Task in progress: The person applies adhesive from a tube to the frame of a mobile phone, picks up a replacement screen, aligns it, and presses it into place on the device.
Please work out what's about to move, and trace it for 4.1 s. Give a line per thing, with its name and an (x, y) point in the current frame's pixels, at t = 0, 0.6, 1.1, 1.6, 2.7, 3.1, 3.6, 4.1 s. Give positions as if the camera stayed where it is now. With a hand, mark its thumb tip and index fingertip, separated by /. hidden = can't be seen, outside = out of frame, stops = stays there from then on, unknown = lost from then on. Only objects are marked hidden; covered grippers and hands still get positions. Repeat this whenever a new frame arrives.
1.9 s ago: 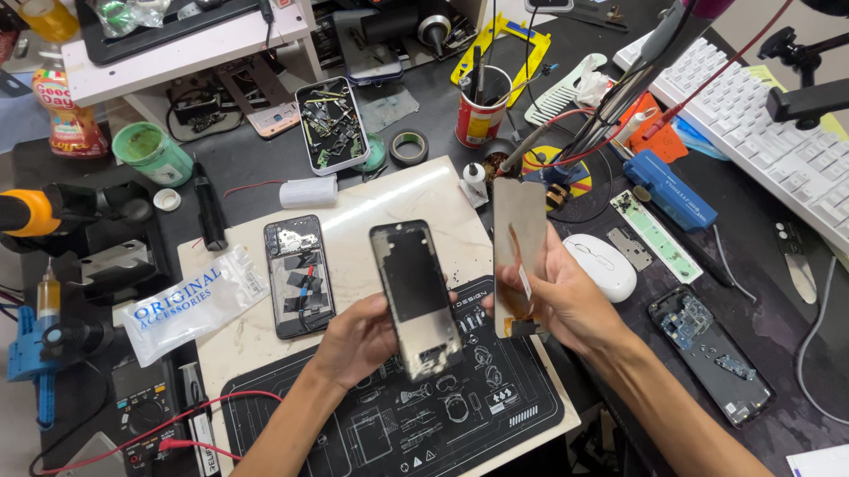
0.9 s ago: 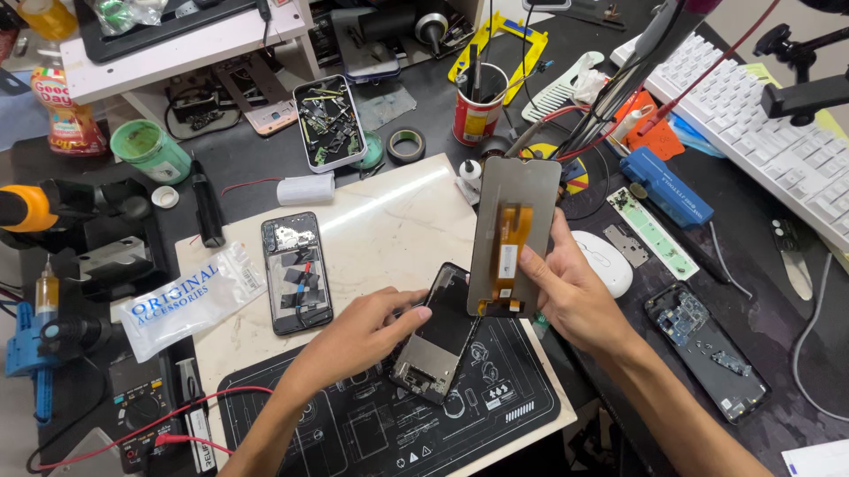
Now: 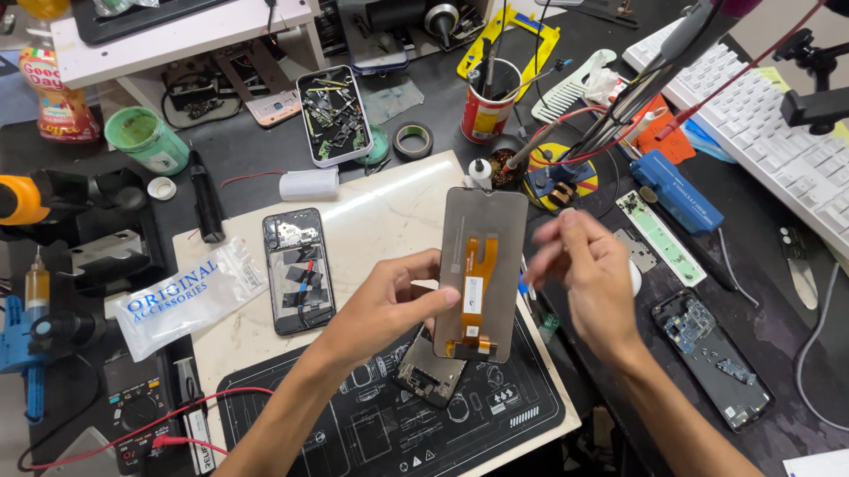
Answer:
replacement screen with orange flex cable: (479, 274) (486, 270) (473, 267) (462, 255) (491, 306) (482, 319) (484, 325) (444, 326)
left hand: (454, 294)/(473, 273) (462, 296)/(476, 275) (452, 291)/(469, 275) (440, 279)/(456, 263) (472, 322)/(491, 306) (478, 331)/(466, 333) (469, 331)/(465, 335) (424, 336)/(420, 327)
right hand: (564, 217)/(536, 235) (481, 299)/(474, 275) (543, 223)/(529, 254) (486, 301)/(466, 290) (531, 240)/(521, 216) (495, 286)/(508, 267) (540, 240)/(522, 228) (500, 304)/(495, 295)

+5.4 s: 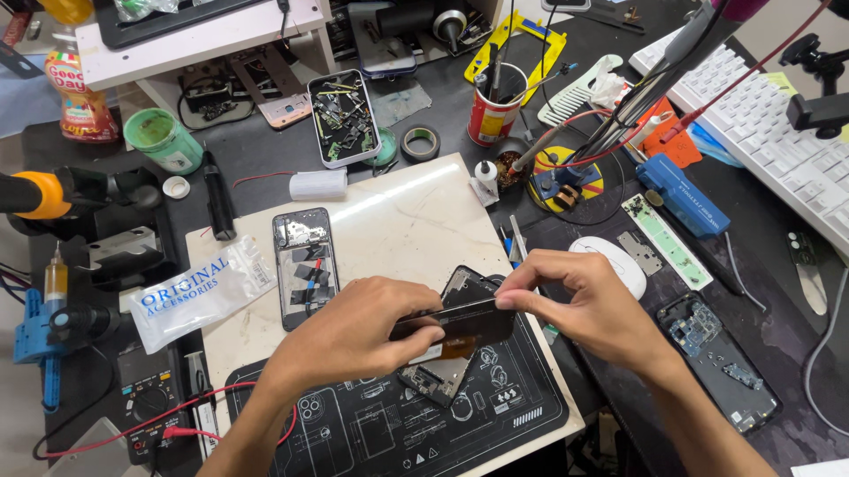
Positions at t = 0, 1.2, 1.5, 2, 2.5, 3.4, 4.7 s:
replacement screen with orange flex cable: (448, 329) (447, 339) (456, 345) (451, 343) (430, 252) (435, 248) (492, 306)
left hand: (434, 338)/(430, 331) (435, 338)/(424, 341) (462, 351)/(441, 345) (450, 343)/(449, 343) (416, 256)/(424, 217) (425, 261)/(433, 215) (479, 330)/(478, 311)
right hand: (504, 304)/(506, 303) (525, 286)/(503, 282) (470, 333)/(493, 328) (500, 308)/(485, 303) (517, 281)/(506, 285) (479, 330)/(480, 346) (533, 267)/(520, 230)

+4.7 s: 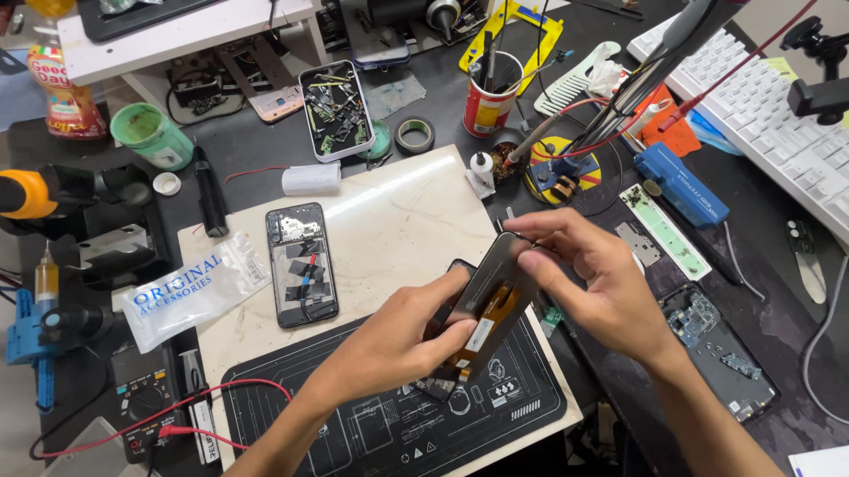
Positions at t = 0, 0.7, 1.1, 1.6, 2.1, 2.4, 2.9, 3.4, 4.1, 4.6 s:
black phone frame chassis: (446, 334) (446, 334) (446, 334) (446, 334) (446, 334) (446, 334) (464, 317) (469, 308) (400, 242) (413, 240)
replacement screen with orange flex cable: (486, 305) (486, 298) (484, 295) (488, 303) (441, 243) (468, 231) (569, 165) (572, 164) (585, 148) (569, 153)
left hand: (472, 329)/(471, 310) (465, 345)/(477, 302) (479, 349)/(469, 291) (476, 351)/(474, 305) (431, 253)/(438, 224) (422, 247)/(456, 239) (498, 368)/(445, 267) (476, 352)/(433, 254) (395, 238)/(413, 220) (360, 213)/(415, 202)
right hand: (527, 264)/(513, 226) (501, 268)/(499, 250) (489, 285)/(500, 226) (492, 276)/(501, 256) (495, 257)/(472, 222) (502, 255)/(484, 246) (612, 183)/(590, 175) (618, 182)/(593, 175) (634, 172)/(571, 160) (624, 171)/(552, 168)

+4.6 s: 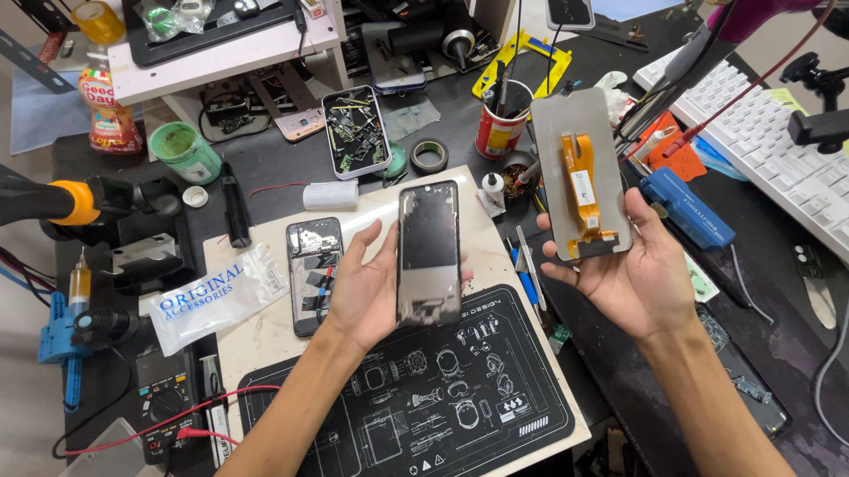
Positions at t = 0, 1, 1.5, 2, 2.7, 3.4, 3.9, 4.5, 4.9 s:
black phone frame chassis: (428, 254) (411, 235) (407, 237) (426, 248) (434, 250) (468, 328) (452, 345) stops
replacement screen with orange flex cable: (581, 174) (578, 183) (578, 186) (574, 206) (563, 221) (562, 218) (522, 236) (507, 247) (507, 249)
left hand: (378, 228)/(431, 218) (379, 233)/(409, 189) (391, 251)/(428, 212) (407, 257)/(445, 224) (412, 257)/(451, 229) (458, 290)/(463, 317) (460, 305)/(458, 306) (467, 304)/(477, 307) (468, 303)/(476, 310)
right hand: (635, 191)/(564, 187) (627, 205)/(561, 184) (627, 214)/(566, 184) (627, 228)/(556, 205) (608, 244)/(558, 192) (600, 244)/(559, 185) (554, 270)/(532, 220) (532, 284)/(518, 241) (527, 287)/(516, 242)

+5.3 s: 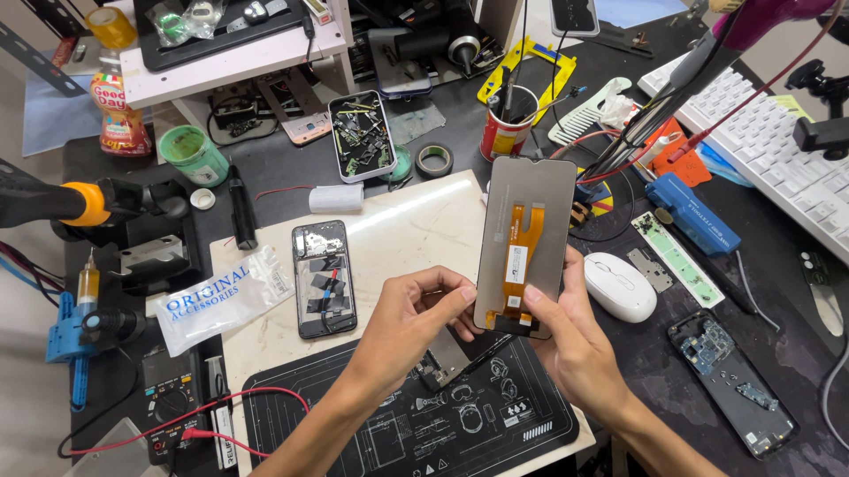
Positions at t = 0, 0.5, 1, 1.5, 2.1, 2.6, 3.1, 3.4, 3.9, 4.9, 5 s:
replacement screen with orange flex cable: (524, 248) (536, 248) (548, 253) (555, 255) (564, 250) (544, 246) (530, 251) (532, 251) (536, 251) stops
left hand: (472, 290)/(480, 300) (473, 291)/(479, 302) (480, 299)/(485, 307) (482, 304)/(478, 308) (484, 308)/(480, 313) (406, 250)/(399, 284) (470, 304)/(479, 310) (473, 305)/(477, 311) (471, 310)/(473, 311) (471, 319)/(460, 321) (470, 321)/(461, 321)
right hand: (533, 292)/(534, 241) (535, 302)/(542, 253) (544, 311)/(556, 261) (543, 314)/(560, 264) (551, 310)/(569, 257) (562, 287)/(552, 234) (546, 295)/(538, 247) (536, 298)/(542, 248) (532, 305)/(542, 260) (529, 317)/(545, 267) (530, 317)/(544, 267)

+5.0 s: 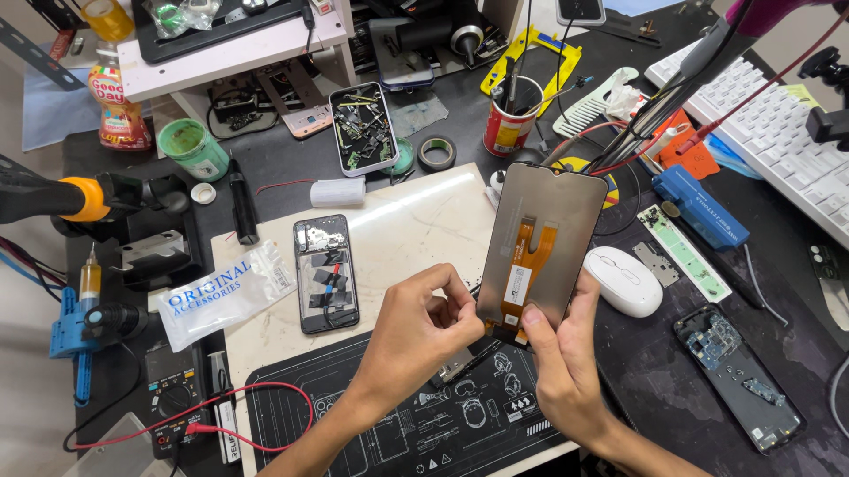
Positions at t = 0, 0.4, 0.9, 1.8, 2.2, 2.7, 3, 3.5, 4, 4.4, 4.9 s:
black phone frame chassis: (472, 344) (472, 344) (472, 344) (472, 344) (472, 344) (472, 344) (472, 344) (472, 344) (493, 332) (473, 278) (429, 244)
replacement screen with orange flex cable: (541, 253) (544, 250) (544, 251) (523, 254) (531, 248) (536, 244) (540, 240) (543, 239) (556, 231) (578, 218) (564, 215)
left hand: (473, 318)/(464, 318) (473, 319)/(462, 316) (471, 313)/(460, 313) (405, 259)/(416, 244) (460, 297)/(444, 269) (469, 337)/(469, 268) (468, 334)/(472, 273) (474, 341)/(469, 280) (483, 346)/(472, 302) (454, 263)/(464, 250) (390, 221)/(441, 204)
right hand: (534, 314)/(548, 264) (537, 312)/(554, 261) (537, 313)/(552, 263) (545, 292)/(528, 244) (551, 288)/(537, 237) (556, 282)/(542, 232) (560, 281)/(546, 229) (561, 280)/(551, 229) (576, 276)/(569, 223) (598, 265)/(582, 209) (624, 230)/(562, 218)

